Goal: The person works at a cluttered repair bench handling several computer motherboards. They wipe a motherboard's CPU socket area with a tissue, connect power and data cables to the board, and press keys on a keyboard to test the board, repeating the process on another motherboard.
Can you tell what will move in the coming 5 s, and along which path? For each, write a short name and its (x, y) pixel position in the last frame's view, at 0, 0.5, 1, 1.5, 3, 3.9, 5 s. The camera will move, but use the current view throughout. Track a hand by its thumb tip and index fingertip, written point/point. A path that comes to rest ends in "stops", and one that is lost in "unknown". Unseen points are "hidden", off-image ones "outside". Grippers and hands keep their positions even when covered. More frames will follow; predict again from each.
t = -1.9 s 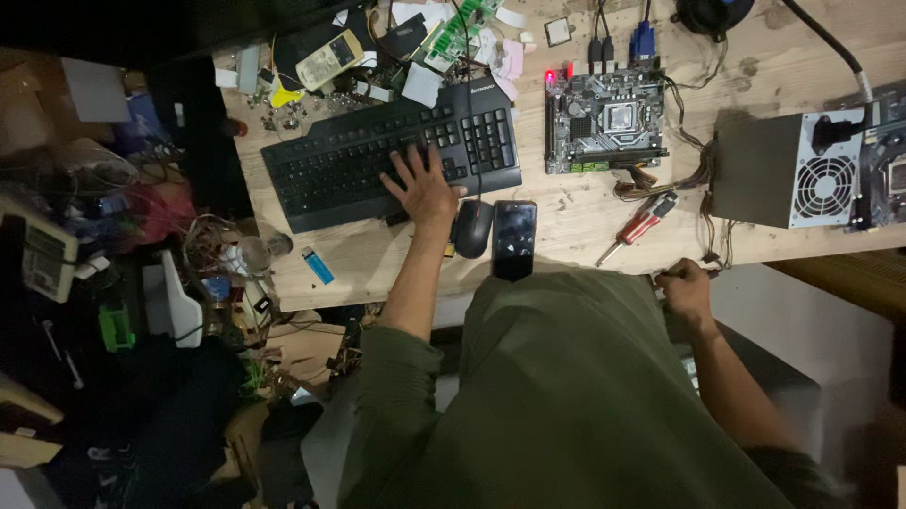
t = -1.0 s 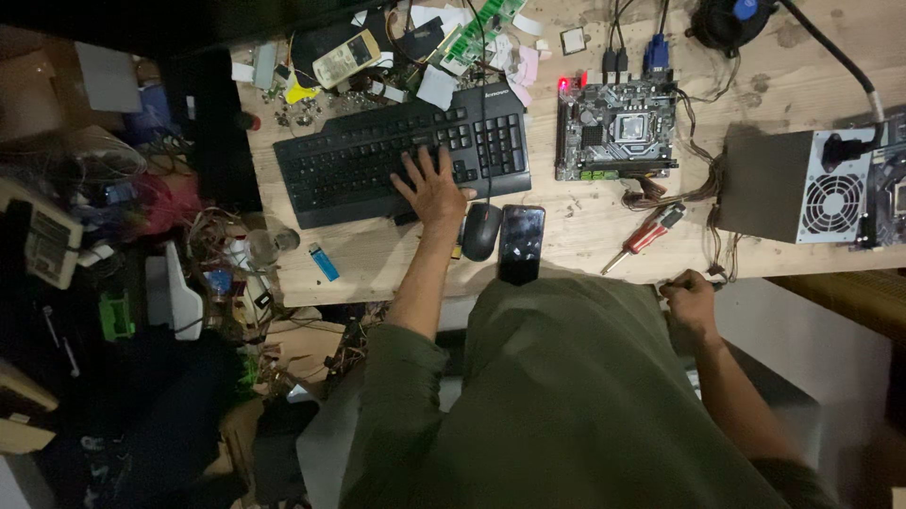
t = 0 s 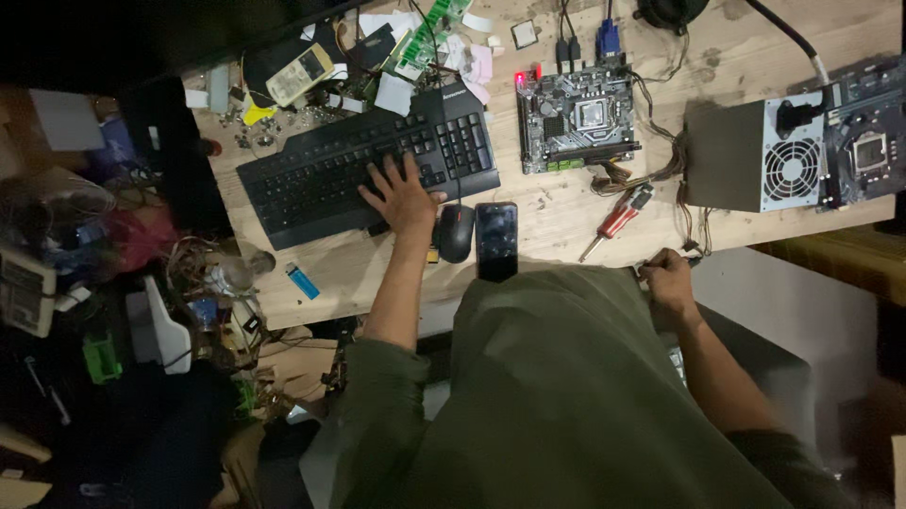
left hand: (445, 203)/(406, 156) (431, 194)/(391, 147) (436, 191)/(395, 143) (409, 185)/(364, 137) (411, 189)/(372, 149) (400, 201)/(362, 160) (394, 192)/(352, 163)
right hand: (637, 266)/(643, 265) (632, 261)/(637, 261) (619, 217)/(626, 212) (550, 133)/(554, 135) (540, 124)/(542, 130) (512, 130)/(526, 137) (498, 155)/(508, 152)

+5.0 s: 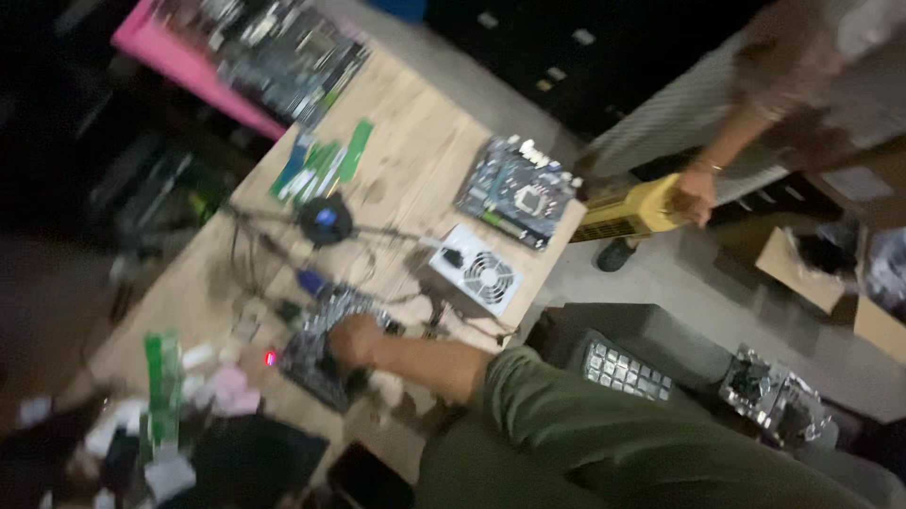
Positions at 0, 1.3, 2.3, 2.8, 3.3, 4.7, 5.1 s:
green RAM stick: (357, 338) (357, 338) (357, 338) hidden hidden (379, 325) (380, 324)
left hand: (290, 465)/(229, 481) (285, 437)/(219, 439) (290, 442)/(225, 449) (367, 298)/(366, 301) (369, 288)/(367, 285) (362, 338)/(351, 347) (364, 339)/(353, 349)
right hand: (346, 369)/(351, 357) (338, 310)/(350, 299) (340, 308)/(352, 302) (455, 316)/(460, 317) (499, 330)/(495, 329) (380, 295)/(391, 284) (379, 298)/(390, 283)

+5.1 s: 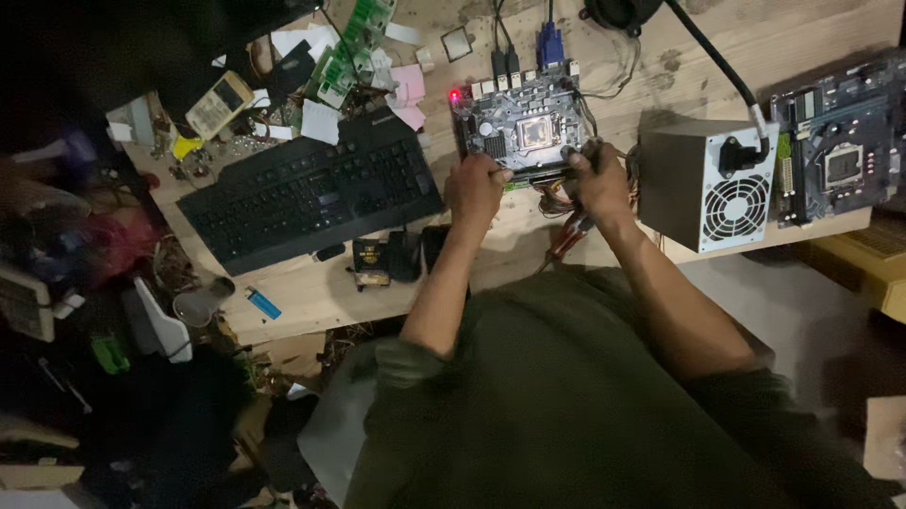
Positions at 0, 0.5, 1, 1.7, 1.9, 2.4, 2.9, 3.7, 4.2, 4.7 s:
left hand: (512, 171)/(496, 171) (534, 194)/(525, 182) (535, 157)/(533, 149) (553, 140)/(547, 134) (555, 144)/(551, 139) (558, 139)/(557, 137) (560, 145)/(558, 135) (560, 144)/(557, 134) (554, 138)/(551, 133) (412, 299)/(415, 309)
right hand: (564, 145)/(583, 138) (701, 205)/(716, 189) (708, 196)/(759, 165) (712, 199)/(762, 163) (713, 198)/(765, 165) (719, 197)/(771, 160) (715, 200)/(766, 163) (718, 197)/(768, 162) (718, 192)/(770, 159) (721, 188)/(767, 152)

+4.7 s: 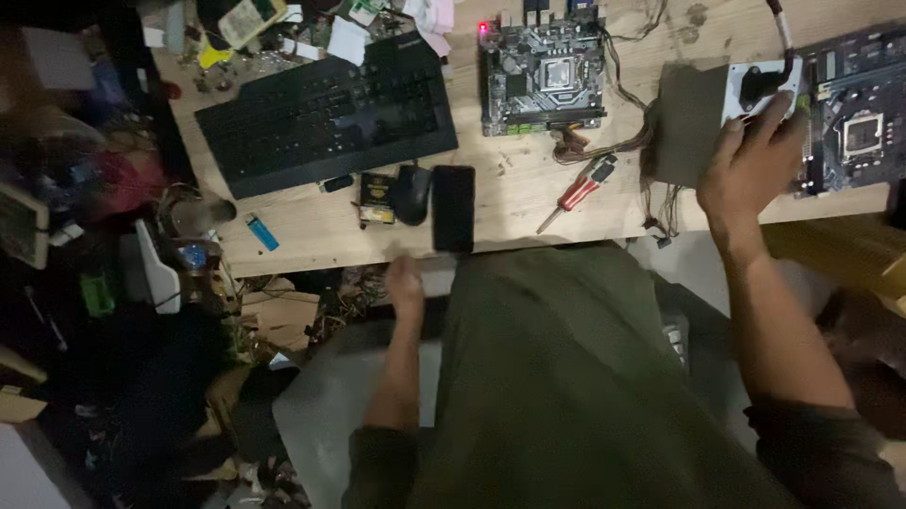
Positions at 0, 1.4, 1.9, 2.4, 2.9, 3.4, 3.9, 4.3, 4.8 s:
left hand: (408, 245)/(410, 258) (381, 250)/(363, 273) (370, 250)/(372, 271) (374, 250)/(364, 275) (376, 252)/(357, 276) (378, 254)/(360, 278) (357, 266)/(374, 279) (356, 263)/(372, 273) (375, 244)/(383, 247)

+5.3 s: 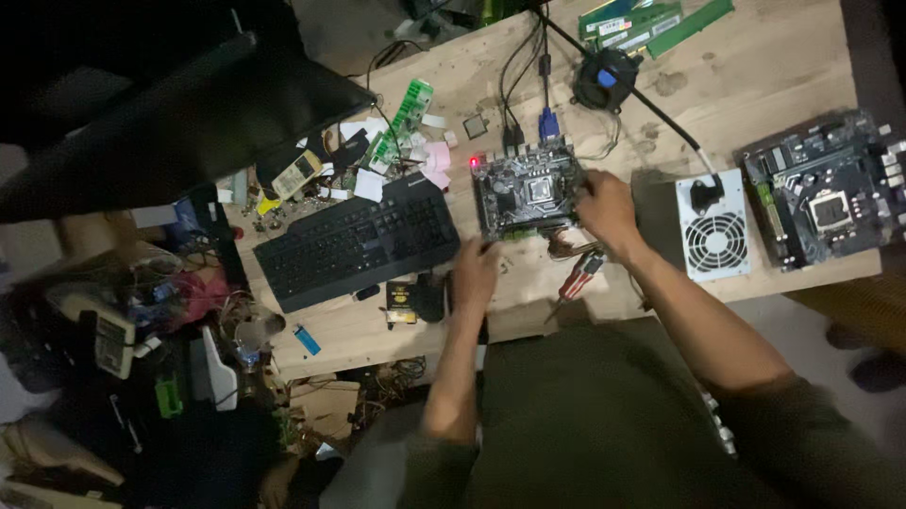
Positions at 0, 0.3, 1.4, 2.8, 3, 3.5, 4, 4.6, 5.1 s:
blue VGA cable plug: (548, 126) (548, 126) (541, 116) (547, 98) stops
pair of black USB cables: (512, 134) (512, 134) (512, 134) (511, 110) (504, 103) (494, 109) (518, 113) stops
black mains power cord: (705, 194) (705, 194) (705, 194) (705, 194) (705, 194) (705, 194) (705, 194) (729, 203) (732, 191)
left hand: (494, 245)/(489, 241) (552, 189)/(537, 190) (543, 190)/(543, 191) (544, 193)/(539, 188) (549, 192)/(540, 186) (555, 199)/(548, 197) (552, 203)/(536, 191) (557, 195)/(543, 189) (695, 232)/(692, 180)
right hand: (576, 182)/(579, 181) (554, 154)/(564, 140) (522, 64)/(532, 61) (499, 101)/(508, 95) (495, 95)/(506, 81) (484, 102)/(495, 91) (592, 189)/(599, 180) (716, 184)/(713, 182) (735, 182)/(720, 210)

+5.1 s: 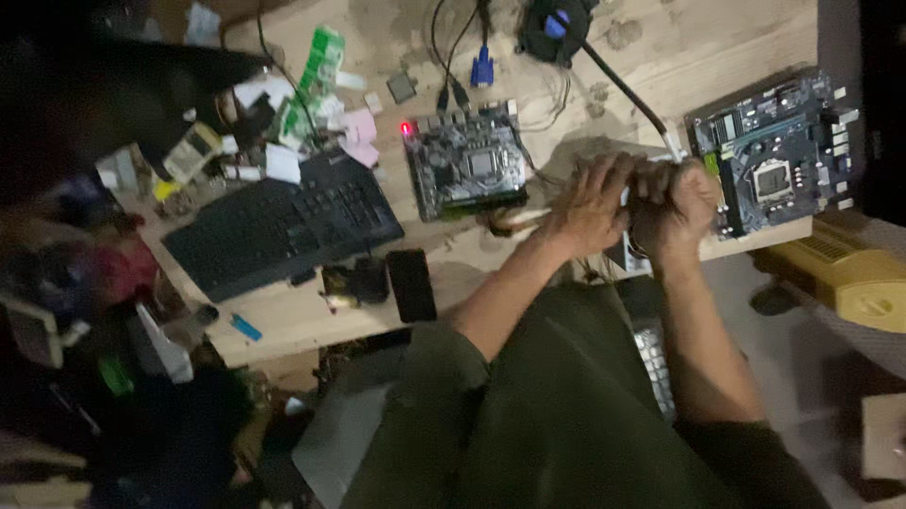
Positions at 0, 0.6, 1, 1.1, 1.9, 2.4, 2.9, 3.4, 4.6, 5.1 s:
black mains power cord: (672, 177) (643, 62) stops
green RAM stick: (481, 202) (481, 202) (468, 207) (469, 206) (471, 204) (375, 232) (341, 236) stops
multicoloured ATX power cable: (507, 223) (507, 223) (507, 223) (507, 223) (507, 223) (507, 223) (486, 216) (494, 238) (500, 232) (497, 258)
left hand: (635, 214)/(635, 157) (448, 216)/(451, 195) (438, 200)/(431, 196) (441, 201)/(430, 199) (446, 203)/(440, 193) (384, 227)/(389, 222) (458, 207)/(465, 177) (481, 219)/(466, 164) (474, 203)/(473, 161) (482, 208)/(476, 157)
right hand: (674, 180)/(659, 203) (555, 195)/(555, 179) (507, 178)/(504, 182) (506, 176)/(508, 176) (514, 205)/(495, 185) (479, 250)/(483, 234) (465, 220)/(506, 202) (478, 217)/(478, 238) (493, 211)/(493, 221) (479, 271)/(489, 260)

